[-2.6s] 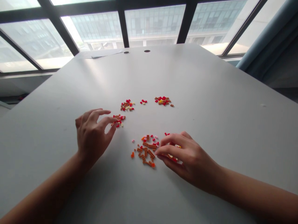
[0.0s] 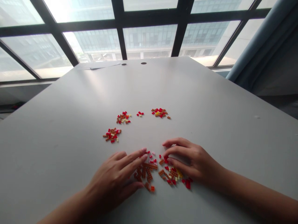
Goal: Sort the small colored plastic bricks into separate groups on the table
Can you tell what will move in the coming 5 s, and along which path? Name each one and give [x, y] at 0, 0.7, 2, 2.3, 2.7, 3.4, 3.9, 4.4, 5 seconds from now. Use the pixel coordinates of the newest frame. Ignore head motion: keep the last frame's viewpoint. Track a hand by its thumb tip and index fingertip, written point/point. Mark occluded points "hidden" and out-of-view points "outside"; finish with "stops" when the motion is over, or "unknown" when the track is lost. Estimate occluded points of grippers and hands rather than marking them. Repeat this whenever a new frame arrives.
red rectangular brick: [166, 160] [166, 160] [166, 157] [166, 158] [167, 157] [165, 160] [165, 160] [144, 134] [138, 129]
left hand: [141, 182]/[148, 157] [140, 178]/[147, 165] [134, 167]/[138, 164] [144, 187]/[152, 165] [141, 186]/[152, 168] [137, 177]/[148, 169] [124, 155]/[128, 150] [127, 157]/[130, 158] [128, 158]/[130, 159]
right hand: [170, 158]/[165, 159] [174, 166]/[166, 168] [170, 158]/[164, 157] [171, 158]/[164, 157] [171, 157]/[165, 156] [170, 159]/[165, 159] [170, 160]/[166, 160] [148, 133]/[146, 134] [148, 127]/[145, 127]

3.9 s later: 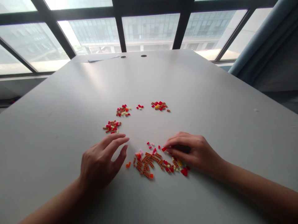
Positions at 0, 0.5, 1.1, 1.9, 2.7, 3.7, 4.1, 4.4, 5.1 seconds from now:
red rectangular brick: [164, 149] [143, 125] [135, 120] stops
small brown brick: hidden hidden hidden [158, 156] [138, 124] [135, 123] stops
small brown brick: hidden hidden hidden hidden hidden [147, 159] [143, 139] [137, 126] [134, 125]
left hand: [124, 145]/[128, 141] [127, 147]/[130, 149] [127, 148]/[130, 149] [128, 149]/[130, 151] [128, 150]/[130, 152] [128, 150]/[129, 152] [128, 149]/[130, 152] [129, 150]/[130, 152] [124, 147]/[125, 150]
right hand: [169, 150]/[165, 150] [147, 125]/[145, 126] [147, 119]/[145, 120] [162, 154]/[159, 157] [140, 123]/[139, 123] [153, 159]/[151, 160] [146, 140]/[145, 141] [140, 125]/[138, 125] [140, 173]/[140, 170]

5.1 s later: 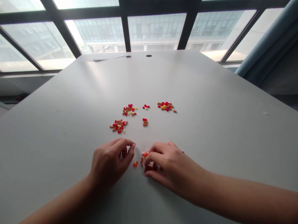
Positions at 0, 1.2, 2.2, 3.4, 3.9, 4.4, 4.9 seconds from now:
brown studded plate: hidden [148, 164] [146, 125] stops
brown studded plate: hidden hidden hidden [169, 165] [162, 141] [147, 126] [143, 125]
right hand: [147, 173]/[146, 170] [154, 164]/[151, 168] [147, 126]/[145, 127] [172, 164]/[171, 168] [165, 143]/[164, 143] [150, 126]/[149, 125] [143, 127]/[139, 124]

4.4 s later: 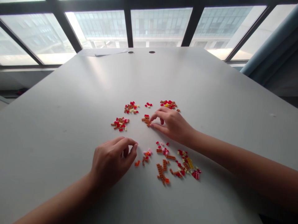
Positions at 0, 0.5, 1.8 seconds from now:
right hand: [152, 124]/[151, 123] [145, 126]/[141, 122] [191, 165]/[184, 169]

